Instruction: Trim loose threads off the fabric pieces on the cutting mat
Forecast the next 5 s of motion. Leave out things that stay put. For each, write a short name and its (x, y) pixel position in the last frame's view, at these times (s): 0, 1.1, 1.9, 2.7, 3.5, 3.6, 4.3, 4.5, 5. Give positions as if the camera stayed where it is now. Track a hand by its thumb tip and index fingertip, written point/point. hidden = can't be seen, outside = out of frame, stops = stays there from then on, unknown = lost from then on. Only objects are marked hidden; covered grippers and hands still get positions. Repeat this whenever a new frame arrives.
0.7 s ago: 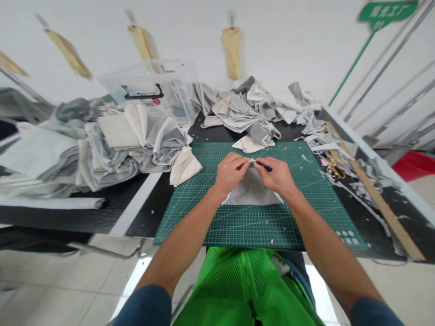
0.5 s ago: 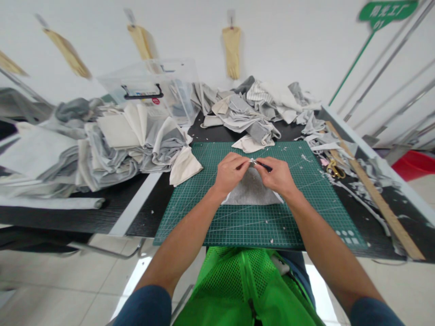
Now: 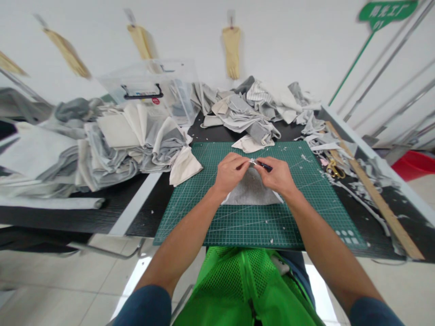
black thread snips: (263, 166) (263, 166) (273, 158) (264, 166) (268, 165) (268, 165) (271, 161) (270, 162) (267, 162)
left hand: (249, 163)/(251, 163) (250, 163)/(252, 163) (250, 163)/(248, 162) (256, 169)/(247, 162) (256, 168)/(253, 165) (255, 167)/(252, 165) (251, 163)/(250, 163) stops
right hand: (256, 168)/(253, 164) (256, 168)/(254, 165) (265, 155)/(265, 166) (254, 169)/(251, 166) (255, 167)/(256, 165) (254, 167)/(254, 164) (259, 162)/(259, 160) (260, 161)/(260, 156) (259, 163)/(258, 157)

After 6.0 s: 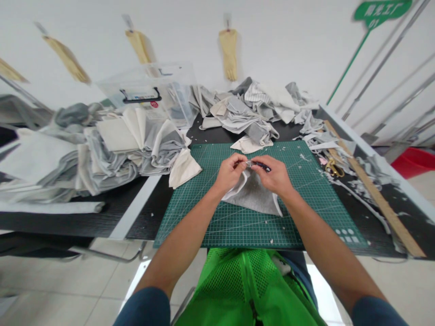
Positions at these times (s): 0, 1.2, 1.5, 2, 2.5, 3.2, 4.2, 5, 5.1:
grey and white fabric piece: (253, 192) (253, 192) (253, 192) (252, 187) (245, 184) (243, 193) (237, 196) stops
black thread snips: (261, 166) (271, 160) (267, 165) (282, 158) (272, 166) (266, 164) (256, 168) (267, 163) (265, 164)
left hand: (249, 164)/(248, 165) (246, 161)/(245, 162) (251, 164)/(249, 165) (239, 159)/(236, 161) (228, 156)/(226, 156) (255, 175)/(252, 163) (253, 164)/(249, 167) stops
right hand: (253, 167)/(249, 163) (258, 162)/(259, 156) (253, 164)/(253, 164) (271, 156)/(275, 150) (259, 170)/(263, 158) (252, 168)/(254, 155) (243, 176)/(248, 164) (251, 164)/(254, 166) (249, 168)/(253, 166)

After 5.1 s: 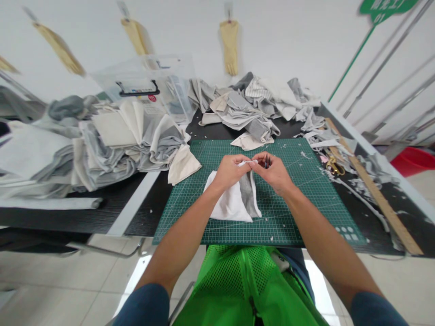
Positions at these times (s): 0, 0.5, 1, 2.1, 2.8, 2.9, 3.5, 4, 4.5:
left hand: (254, 163)/(253, 166) (251, 163)/(248, 165) (252, 162)/(249, 163) (252, 160)/(248, 162) (251, 159)/(248, 161) (251, 159)/(250, 161) (248, 155)/(246, 160) (246, 154)/(243, 162) (247, 155)/(246, 159)
right hand: (250, 164)/(254, 163) (256, 158)/(257, 161) (254, 162)/(253, 159) (255, 161)/(255, 165) (258, 158)/(256, 158) (256, 160)/(254, 159) (257, 160)/(256, 152) (252, 166)/(249, 154) (251, 167)/(246, 158)

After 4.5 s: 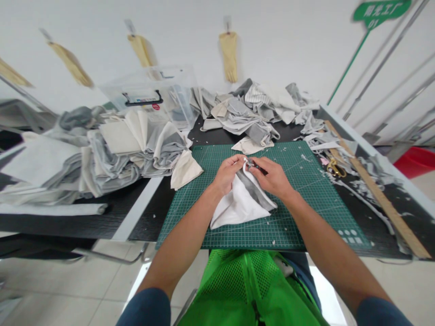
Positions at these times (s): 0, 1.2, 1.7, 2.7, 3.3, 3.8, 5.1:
black thread snips: (258, 167) (260, 168) (260, 168) (262, 166) (266, 160) (277, 159) (258, 166)
right hand: (252, 170)/(246, 162) (252, 172)/(249, 166) (252, 172)/(249, 167) (255, 167)/(252, 167) (257, 165)/(255, 156) (267, 155)/(266, 163) (252, 168)/(248, 166)

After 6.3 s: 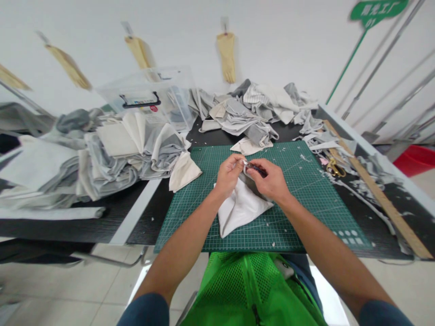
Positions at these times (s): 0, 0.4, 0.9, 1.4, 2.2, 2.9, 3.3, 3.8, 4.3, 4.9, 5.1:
black thread snips: (257, 168) (259, 168) (265, 166) (266, 161) (258, 168) (265, 164) (270, 162) (261, 169) (266, 164) (268, 165) (264, 165)
left hand: (245, 161)/(245, 165) (248, 162)/(247, 166) (251, 167)/(251, 170) (252, 168)/(249, 170) (247, 166)/(247, 167) (250, 166)/(247, 167) (254, 174)/(245, 161) (251, 172)/(244, 160) (246, 174)/(247, 175) (253, 169)/(250, 168) (253, 170)/(250, 169)
right hand: (249, 171)/(247, 167) (252, 168)/(250, 167) (253, 165)/(254, 169) (257, 160)/(257, 169) (252, 170)/(248, 163) (255, 163)/(256, 163) (257, 160)/(260, 166) (248, 171)/(247, 168) (252, 168)/(254, 167) stops

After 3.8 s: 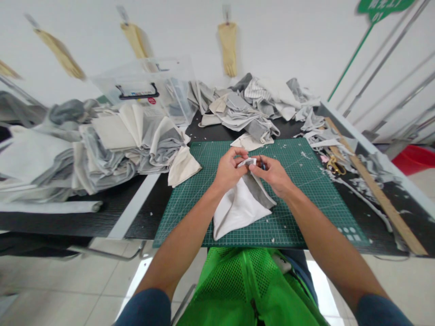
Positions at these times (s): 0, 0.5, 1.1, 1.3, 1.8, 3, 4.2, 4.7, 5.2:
left hand: (252, 168)/(246, 155) (247, 170)/(248, 170) (255, 165)/(251, 164) (255, 166)/(251, 165) (253, 164)/(250, 162) (250, 162)/(248, 160) (250, 160)/(246, 158) (250, 162)/(244, 153) (252, 163)/(250, 160)
right hand: (250, 166)/(248, 163) (254, 164)/(255, 163) (255, 161)/(256, 163) (252, 163)/(254, 164) (260, 158)/(259, 150) (253, 166)/(247, 160) (254, 162)/(250, 161) stops

